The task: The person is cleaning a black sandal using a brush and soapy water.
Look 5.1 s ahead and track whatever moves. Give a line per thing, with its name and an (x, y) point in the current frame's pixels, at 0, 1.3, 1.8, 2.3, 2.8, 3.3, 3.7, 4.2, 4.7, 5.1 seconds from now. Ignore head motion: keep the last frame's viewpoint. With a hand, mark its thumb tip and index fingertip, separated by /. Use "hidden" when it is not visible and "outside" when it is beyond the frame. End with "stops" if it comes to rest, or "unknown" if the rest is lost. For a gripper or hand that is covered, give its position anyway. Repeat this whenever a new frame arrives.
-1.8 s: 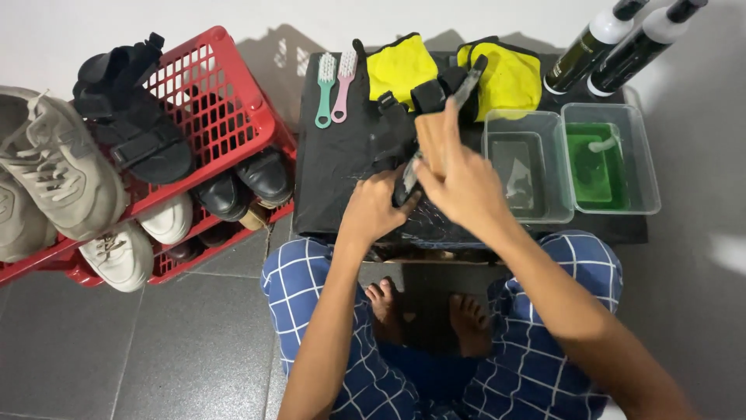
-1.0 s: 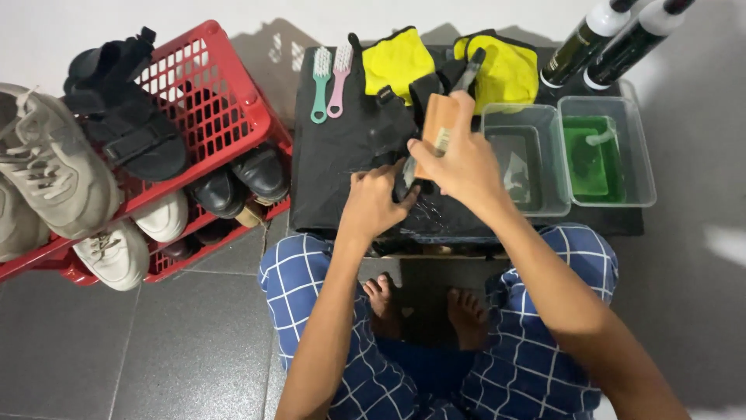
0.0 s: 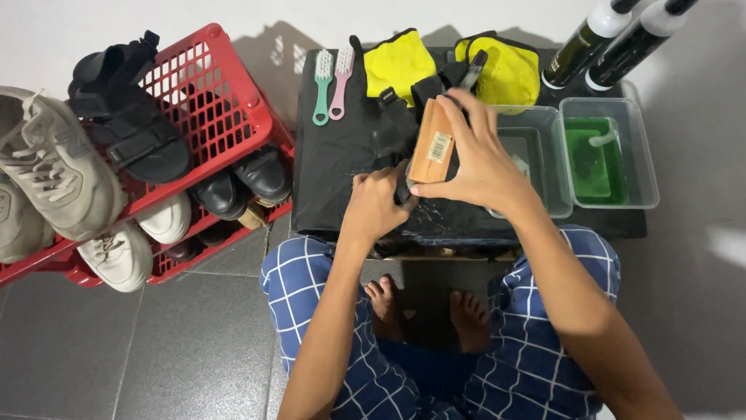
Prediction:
wooden shoe brush: (434, 145) (455, 96) (449, 113) (432, 155) (427, 158) (440, 136) (442, 110) (444, 134) (455, 107) (440, 145)
right hand: (411, 197)/(437, 101) (426, 128)/(455, 60) (425, 151)/(443, 83) (421, 205)/(414, 127) (416, 203)/(412, 130) (416, 177)/(428, 100) (417, 153)/(431, 79) (420, 178)/(431, 105) (426, 144)/(453, 75) (421, 188)/(430, 116)

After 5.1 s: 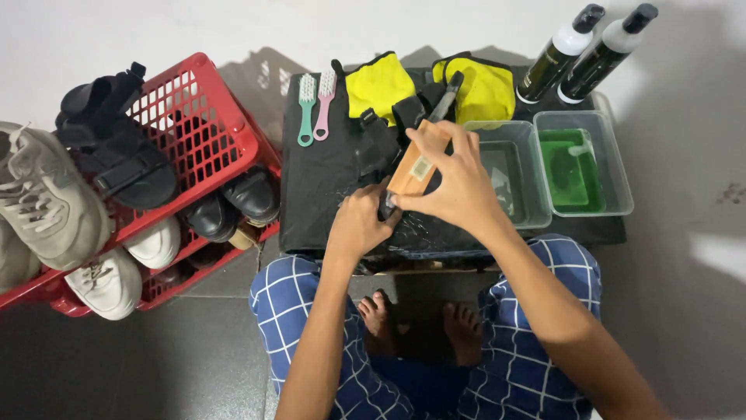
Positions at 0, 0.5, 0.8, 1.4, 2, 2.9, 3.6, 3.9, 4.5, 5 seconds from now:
wooden shoe brush: (418, 162) (423, 152) (435, 121) (438, 111) (421, 132) (413, 147) (399, 177) (423, 120) (410, 166) (404, 176)
right hand: (403, 204)/(408, 136) (403, 193)/(418, 125) (411, 160)/(429, 89) (416, 152)/(434, 84) (400, 174)/(408, 105) (396, 186)/(400, 116) (389, 219)/(381, 153) (407, 162)/(416, 91) (403, 206)/(398, 140) (397, 222)/(390, 153)

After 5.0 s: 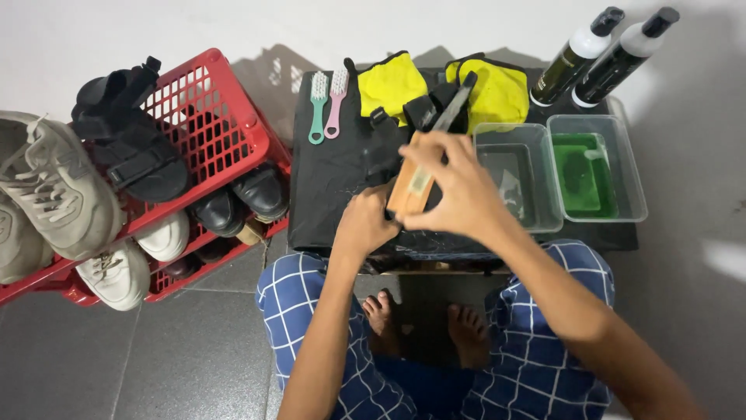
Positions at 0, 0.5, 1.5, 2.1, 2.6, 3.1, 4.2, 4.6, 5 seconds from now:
wooden shoe brush: (415, 176) (435, 137) (455, 110) (446, 117) (434, 135) (412, 172) (419, 165) (436, 128) (448, 110)
right hand: (407, 222)/(402, 153) (421, 179)/(429, 111) (432, 143)/(454, 81) (425, 151)/(446, 86) (416, 172)/(429, 109) (400, 214)/(406, 145) (404, 208)/(409, 141) (419, 167)/(430, 101) (425, 146)/(442, 83)

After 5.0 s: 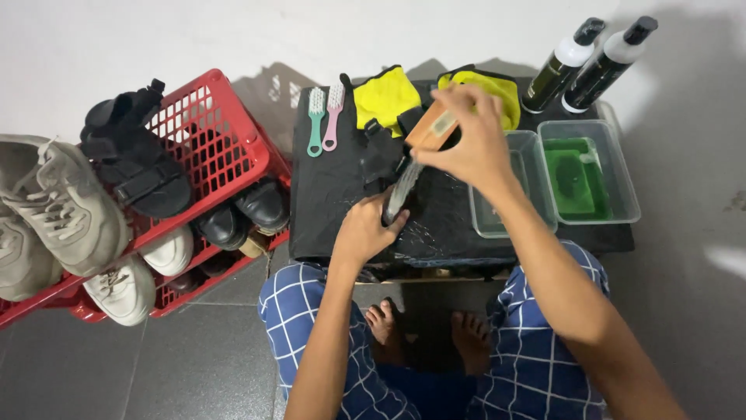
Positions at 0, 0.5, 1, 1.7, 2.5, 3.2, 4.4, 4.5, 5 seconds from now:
wooden shoe brush: (438, 120) (433, 133) (409, 169) (433, 127) (413, 167) (416, 154) (412, 156) (405, 161) (432, 129)
right hand: (418, 155)/(431, 95) (414, 172)/(429, 109) (397, 210)/(399, 145) (415, 159)/(428, 101) (403, 206)/(404, 144) (393, 187)/(403, 132) (392, 179)/(431, 132) (386, 180)/(405, 140) (408, 155)/(422, 151)

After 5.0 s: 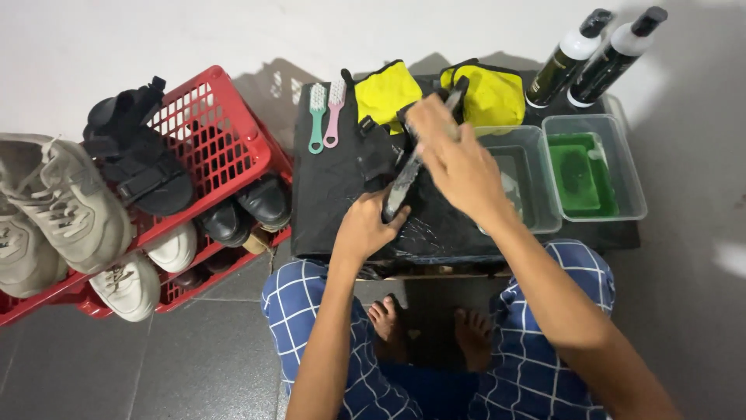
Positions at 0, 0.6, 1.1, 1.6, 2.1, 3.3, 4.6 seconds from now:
wooden shoe brush: (434, 125) (440, 141) (414, 179) (410, 188) (439, 139) (440, 152) (428, 180)
left hand: (413, 209)/(401, 190) (414, 211)/(400, 189) (403, 214)/(389, 187) (398, 217)/(388, 191) (402, 213)/(392, 181) stops
right hand: (409, 152)/(424, 148) (442, 167)/(424, 127) (400, 199)/(394, 184) (393, 206)/(414, 194) (416, 160)/(430, 150) (428, 175)/(436, 158) (418, 205)/(422, 187)

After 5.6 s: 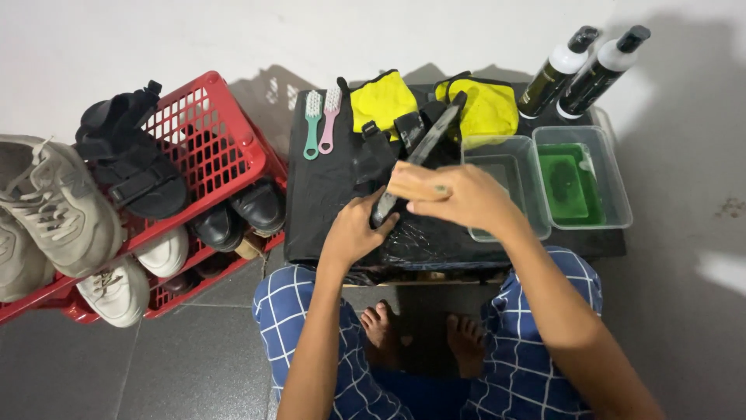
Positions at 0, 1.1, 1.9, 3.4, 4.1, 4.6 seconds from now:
wooden shoe brush: (420, 183) (420, 160) (425, 154) (427, 163) (430, 162) (414, 188)
left hand: (395, 218)/(385, 186) (394, 218)/(385, 193) (398, 213)/(388, 193) (409, 204)/(388, 187) stops
right hand: (402, 216)/(423, 201) (400, 183)/(425, 188) (404, 174)/(425, 169) (419, 180)/(421, 167) (417, 181)/(424, 173) (404, 205)/(407, 193)

